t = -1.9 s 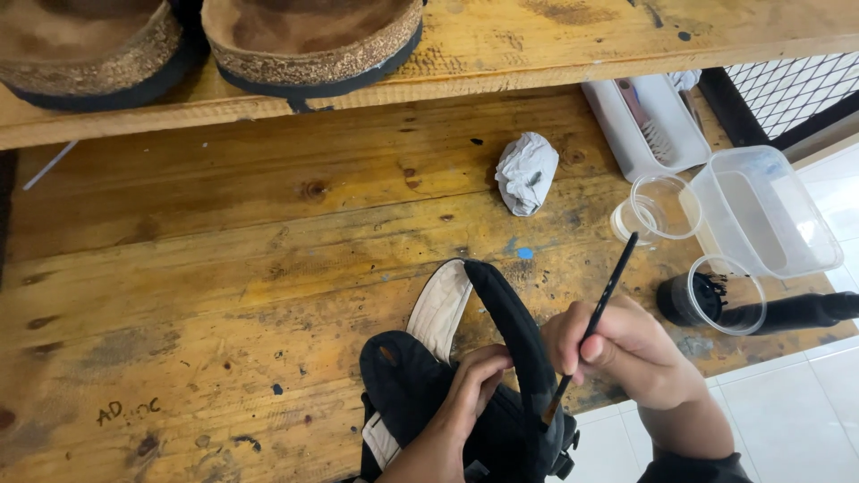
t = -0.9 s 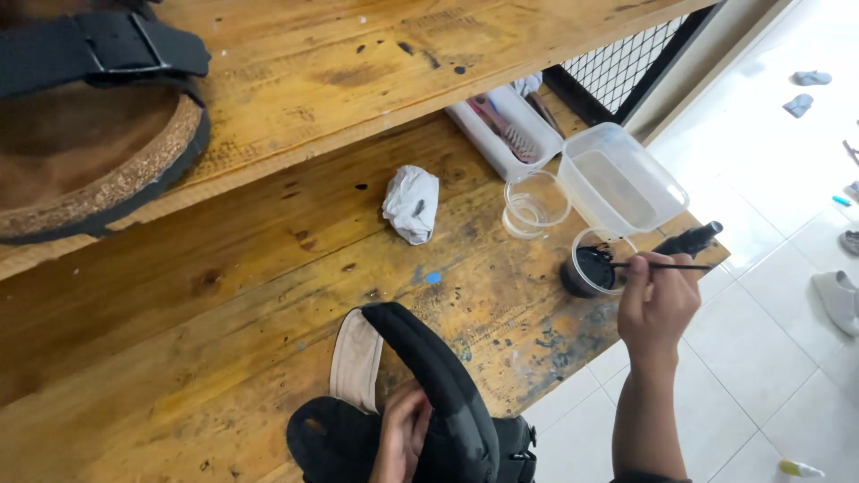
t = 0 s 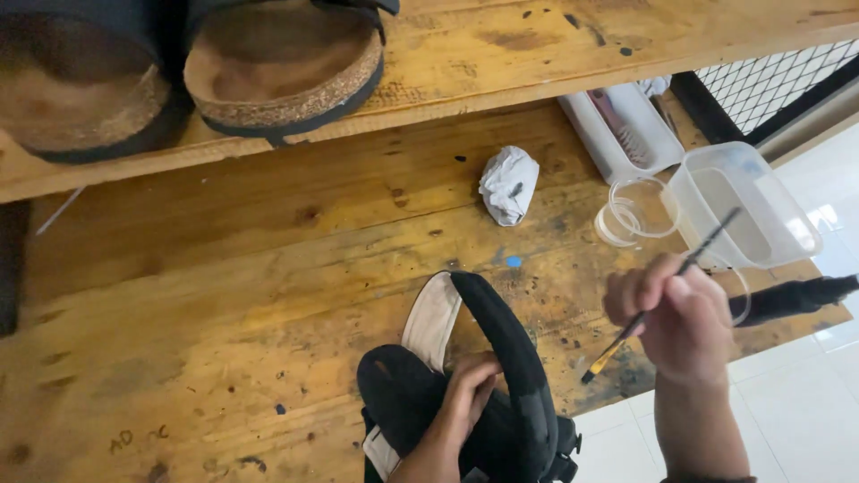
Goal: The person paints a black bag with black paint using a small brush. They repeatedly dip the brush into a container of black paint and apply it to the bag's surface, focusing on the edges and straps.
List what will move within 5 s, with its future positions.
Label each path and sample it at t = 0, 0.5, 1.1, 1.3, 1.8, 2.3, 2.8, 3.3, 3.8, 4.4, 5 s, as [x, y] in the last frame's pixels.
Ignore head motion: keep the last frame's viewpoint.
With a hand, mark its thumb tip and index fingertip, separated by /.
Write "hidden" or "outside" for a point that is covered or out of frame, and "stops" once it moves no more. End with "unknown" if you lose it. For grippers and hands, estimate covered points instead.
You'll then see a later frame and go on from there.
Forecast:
thin black paintbrush: [662, 295] [558, 306] [555, 296] [552, 310] [548, 310] [550, 295] [554, 315] [561, 296] [556, 303] [561, 308] [558, 318]
black bag with padded straps: [476, 409] [471, 407] [464, 406] [465, 407] [462, 407] [462, 407] [461, 406] stops
left hand: [492, 386]/[500, 361] [489, 420]/[502, 367] [473, 460]/[501, 366] [477, 452]/[501, 367] [473, 453]/[501, 366] [478, 452]/[499, 365] [474, 455]/[498, 364] [475, 438]/[500, 364] [467, 461]/[500, 363] stops
right hand: [676, 285]/[655, 310] [554, 307]/[550, 340] [550, 301]/[543, 332] [546, 314]/[542, 346] [542, 313]/[539, 344] [543, 298]/[538, 329] [549, 316]/[545, 348] [555, 298]/[547, 332] [549, 307]/[542, 338] [555, 311]/[550, 343] [546, 330]/[538, 356]

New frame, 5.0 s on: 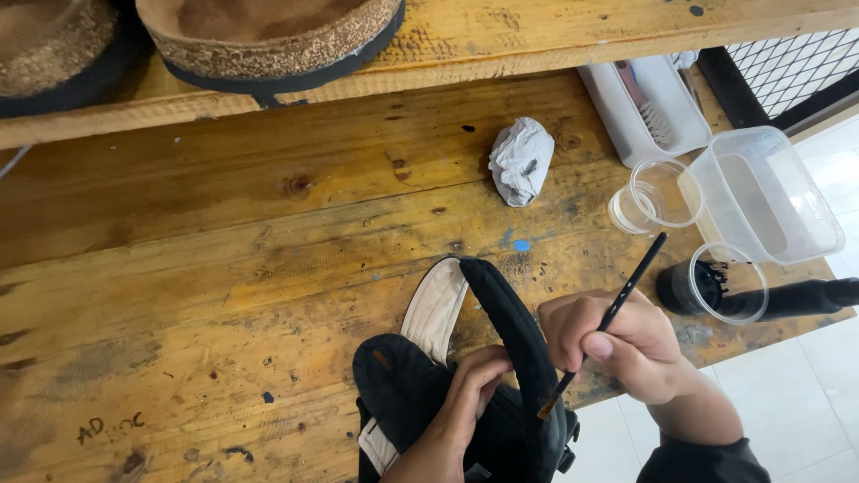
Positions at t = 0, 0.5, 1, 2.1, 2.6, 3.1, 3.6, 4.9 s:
thin black paintbrush: [603, 325] [634, 301] [619, 292] [628, 313] [624, 297] [621, 310] [627, 308] [649, 354]
left hand: [495, 480]/[518, 359] [496, 475]/[517, 360] [501, 459]/[516, 359] [500, 465]/[515, 357] [501, 469]/[517, 360] [499, 479]/[516, 361] [505, 468]/[513, 359] [510, 477]/[518, 359]
right hand: [590, 339]/[574, 364] [625, 308]/[606, 336] [614, 300]/[595, 328] [609, 328]/[590, 354] [613, 307]/[594, 334] [610, 318]/[592, 346] [618, 318]/[600, 346] [631, 366]/[608, 390]

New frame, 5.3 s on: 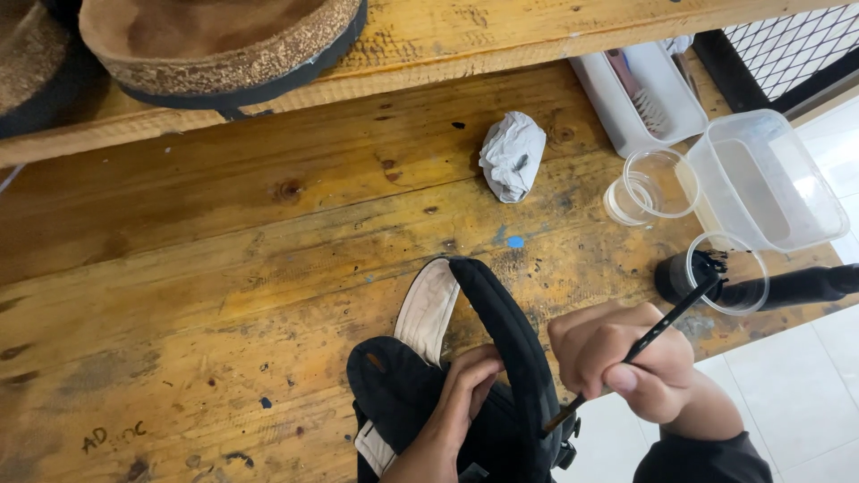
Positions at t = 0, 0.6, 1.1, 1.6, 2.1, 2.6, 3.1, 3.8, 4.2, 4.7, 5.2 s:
thin black paintbrush: [631, 354] [688, 300] outside [802, 296] [842, 317] [747, 361] [669, 364] [676, 361] stops
black bag with padded straps: [470, 405] [473, 410] [455, 391] [454, 366] [454, 372] [461, 406] [468, 408] [478, 406] [471, 406] [476, 406] [486, 410]
left hand: [499, 471]/[506, 355] [505, 438]/[504, 355] [457, 371]/[459, 351] [436, 370]/[438, 350] [433, 370]/[443, 349] [461, 372]/[460, 347] [465, 380]/[465, 348] [474, 398]/[473, 349] [469, 382]/[466, 344] [476, 391]/[476, 349] [490, 427]/[483, 352]
right hand: [610, 366]/[591, 391] [665, 315]/[632, 336] outside [791, 279]/[769, 280] [834, 295]/[804, 291] [761, 362]/[724, 372] [664, 369]/[633, 389] [671, 365]/[640, 386] [672, 361]/[641, 381] [670, 369]/[638, 389] [664, 371]/[632, 389]

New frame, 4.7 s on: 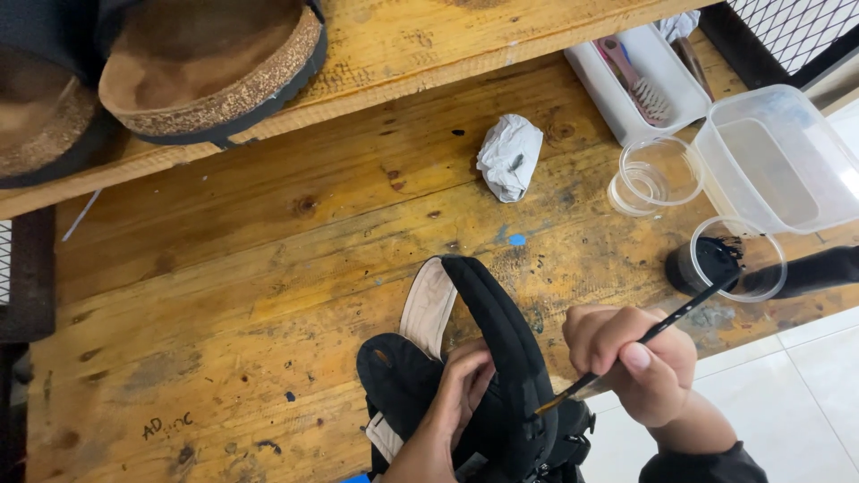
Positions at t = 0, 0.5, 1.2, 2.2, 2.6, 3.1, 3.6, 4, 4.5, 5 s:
thin black paintbrush: [635, 345] [633, 342] [634, 343] [655, 359] [657, 353] [648, 363] [648, 349] [644, 340] [853, 379] [806, 292]
black bag with padded straps: [483, 402] [485, 404] [486, 407] [481, 406] [480, 406] [480, 407] [477, 408] [475, 409] [473, 406] [474, 384]
left hand: [482, 387]/[484, 347] [485, 419]/[485, 349] [481, 436]/[488, 348] [477, 378]/[478, 341] [477, 377]/[477, 342] [473, 377]/[477, 344] [478, 379]/[475, 345] [479, 379]/[473, 347] [469, 380]/[472, 353] [450, 379]/[455, 348]
right hand: [626, 350]/[601, 372] [616, 352]/[593, 372] [623, 349]/[599, 371] [646, 364]/[617, 382] [648, 357]/[620, 374] [640, 365]/[612, 385] [647, 349]/[617, 369] [640, 343]/[611, 362] [831, 366]/[784, 349] [808, 275]/[771, 272]

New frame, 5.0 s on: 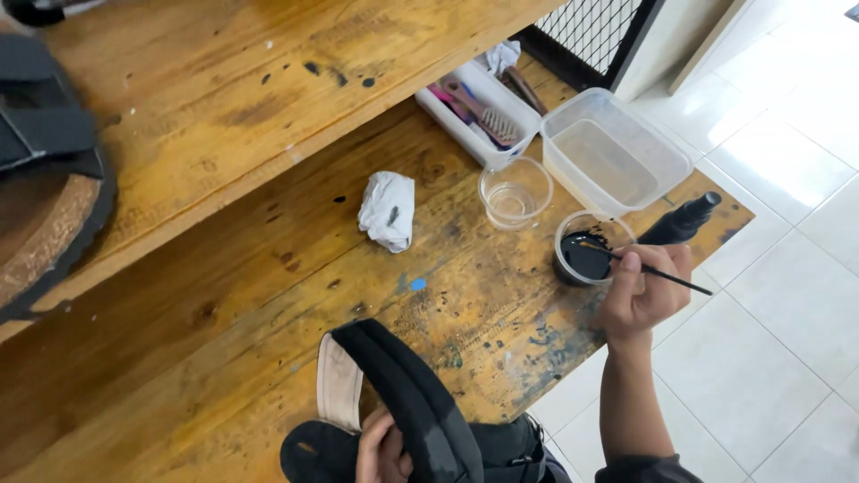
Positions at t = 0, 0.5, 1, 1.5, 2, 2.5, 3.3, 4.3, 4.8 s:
thin black paintbrush: [644, 267] [637, 262] [665, 275] [521, 338] [490, 388] [525, 402] outside outside outside
black bag with padded straps: [419, 437] [416, 429] [416, 431] [431, 465] [422, 469] [405, 479] outside outside outside
left hand: [390, 442]/[395, 406] [391, 435]/[390, 407] [398, 444]/[395, 408] [422, 463]/[408, 405] outside/[413, 414] outside/[401, 413] outside/[374, 439] outside/[384, 429] outside/[380, 436]
right hand: [638, 253]/[617, 256] [631, 248]/[614, 254] [658, 261]/[635, 260] [532, 326]/[514, 351] [493, 383]/[482, 412] [524, 403]/[508, 422] outside outside outside

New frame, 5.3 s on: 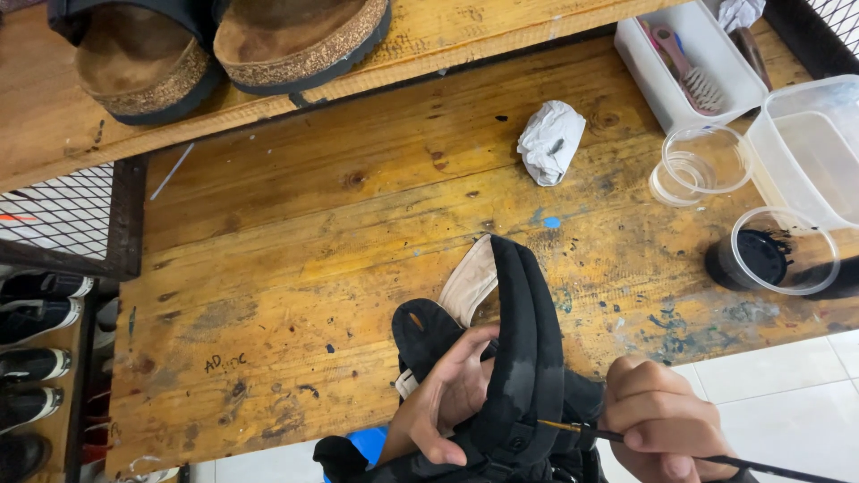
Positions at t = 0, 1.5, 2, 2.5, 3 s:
thin black paintbrush: [695, 453] [691, 461] [650, 461] [638, 463] [628, 467]
right hand: [678, 453]/[638, 440] [672, 461]/[635, 445] [608, 442]/[635, 458] [613, 443]/[632, 459] [607, 462]/[628, 471]

